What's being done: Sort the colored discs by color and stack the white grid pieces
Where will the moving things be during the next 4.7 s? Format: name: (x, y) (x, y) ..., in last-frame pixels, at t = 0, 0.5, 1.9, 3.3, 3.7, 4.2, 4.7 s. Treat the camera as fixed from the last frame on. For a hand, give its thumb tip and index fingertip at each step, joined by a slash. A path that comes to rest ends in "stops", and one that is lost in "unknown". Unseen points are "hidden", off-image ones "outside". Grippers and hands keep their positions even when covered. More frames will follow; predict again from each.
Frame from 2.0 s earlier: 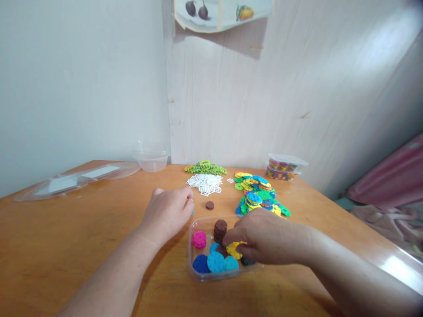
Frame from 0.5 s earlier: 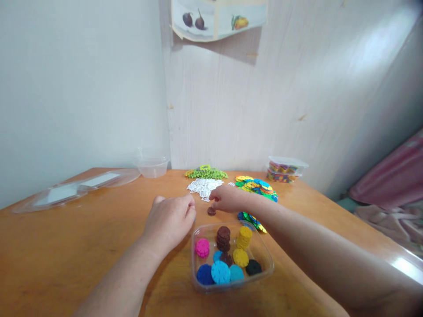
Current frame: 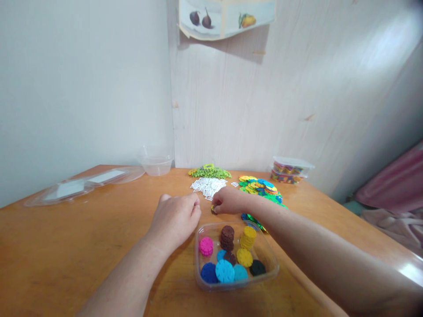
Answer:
yellow plastic disc: (213, 210) (213, 210) (213, 210) (245, 255) stops
right hand: (216, 214)/(216, 211) (221, 203)/(221, 206) (233, 212)/(226, 214) (258, 257)/(245, 249) (264, 251)/(249, 255) (265, 260)/(270, 272) (259, 261)/(271, 273)

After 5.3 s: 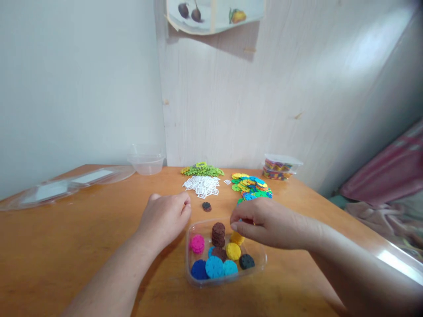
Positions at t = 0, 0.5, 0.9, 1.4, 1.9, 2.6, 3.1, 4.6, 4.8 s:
black plastic disc: (207, 206) (207, 206) (206, 204) (226, 207) (246, 252) (246, 259) stops
brown plastic disc: hidden hidden hidden (207, 207) (207, 207) (207, 207) (206, 207) (219, 250) (219, 252)
right hand: (239, 225)/(238, 232) (209, 207)/(206, 202) (208, 211)/(208, 202) (234, 207)/(228, 206) (253, 244)/(249, 252) (236, 211)/(229, 215) (209, 214)/(206, 210) (228, 254)/(223, 254) (230, 233)/(220, 230)

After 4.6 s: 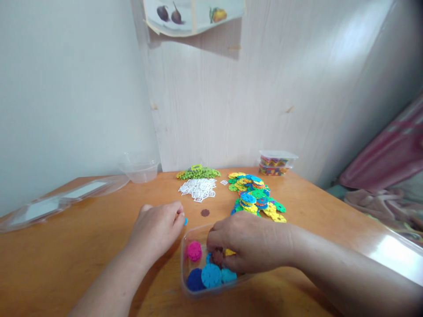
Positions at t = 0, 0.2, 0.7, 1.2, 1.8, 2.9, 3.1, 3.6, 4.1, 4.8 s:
brown plastic disc: (205, 212) (205, 212) (205, 212) (205, 214) (215, 227) (214, 232) stops
light blue plastic disc: (186, 222) (185, 221) (186, 222) (186, 222) (185, 222) (184, 221) (183, 221) (179, 218) (216, 230) (225, 234)
left hand: (182, 214)/(179, 220) (181, 214)/(179, 221) (179, 215)/(178, 222) (179, 215)/(178, 222) (179, 215)/(178, 222) (182, 222)/(181, 224) (182, 223)/(181, 224) (179, 218)/(177, 217) (224, 228)/(221, 234) (209, 215)/(208, 210)
right hand: (226, 262)/(220, 261) (227, 239)/(216, 236) (207, 217)/(205, 211) (208, 219)/(208, 214) (224, 235)/(219, 225) (247, 222)/(248, 226) (254, 213)/(255, 218) (253, 208)/(255, 215) (231, 243)/(221, 234) (239, 232)/(236, 236)

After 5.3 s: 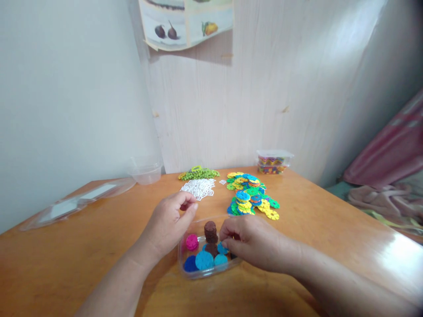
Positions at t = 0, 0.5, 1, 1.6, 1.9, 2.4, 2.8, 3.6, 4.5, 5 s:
light blue plastic disc: (223, 248) (221, 258) (216, 263) stops
left hand: (196, 206)/(197, 206) (195, 206)/(196, 207) (194, 206)/(194, 209) (193, 222)/(194, 226) (192, 220)/(192, 224) (177, 214)/(177, 217) (161, 205)/(161, 211) (157, 206)/(158, 211) (115, 201)/(104, 201) (113, 198)/(107, 190)
right hand: (232, 243)/(227, 247) (229, 248)/(223, 257) (231, 220)/(227, 222) (236, 217)/(231, 212) (236, 212)/(232, 211) (233, 211)/(231, 215) (235, 209)/(232, 213) (234, 211)/(230, 211) (235, 220)/(232, 216) (231, 213)/(228, 219)

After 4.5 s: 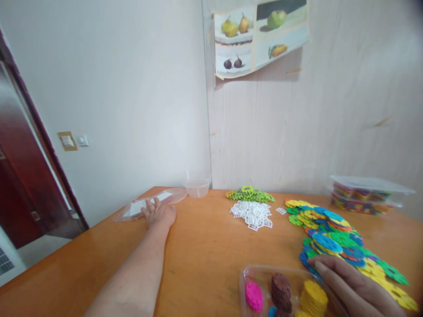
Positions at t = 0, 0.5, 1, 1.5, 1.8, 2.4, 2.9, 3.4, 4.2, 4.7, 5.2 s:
clear lid with red and white label: (161, 197) (164, 192) (190, 188) (264, 232) (289, 280) (255, 246) (248, 237) (247, 234) (241, 232) (239, 232) (244, 236)
left hand: (173, 207)/(164, 205) (173, 205)/(169, 196) (182, 201)/(185, 191) (235, 223)/(235, 215) (260, 247)/(259, 236) (231, 233)/(229, 220) (226, 232)/(225, 219) (224, 231)/(222, 218) stops
right hand: (319, 274)/(310, 265) (318, 265)/(309, 270) (318, 261)/(315, 273) (356, 255)/(332, 247) (348, 259)/(326, 260) (331, 279)/(321, 279) outside outside outside outside (328, 281)/(312, 274)

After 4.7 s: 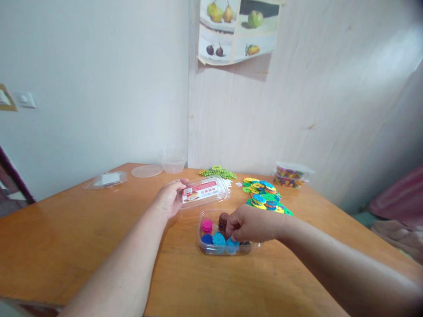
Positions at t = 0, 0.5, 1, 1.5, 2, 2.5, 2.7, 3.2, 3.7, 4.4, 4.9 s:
brown plastic disc: (224, 217) (224, 217) (224, 217) (225, 216) (224, 217) (225, 218) (225, 228) (226, 227) (225, 233) stops
right hand: (240, 240)/(232, 245) (247, 210)/(240, 210) (245, 212)/(242, 213) (225, 219)/(232, 217) (224, 216)/(234, 220) (228, 221)/(232, 221) (231, 232)/(230, 232) (228, 235)/(229, 233) (244, 220)/(235, 220) (243, 213)/(234, 212) (236, 222)/(225, 223)

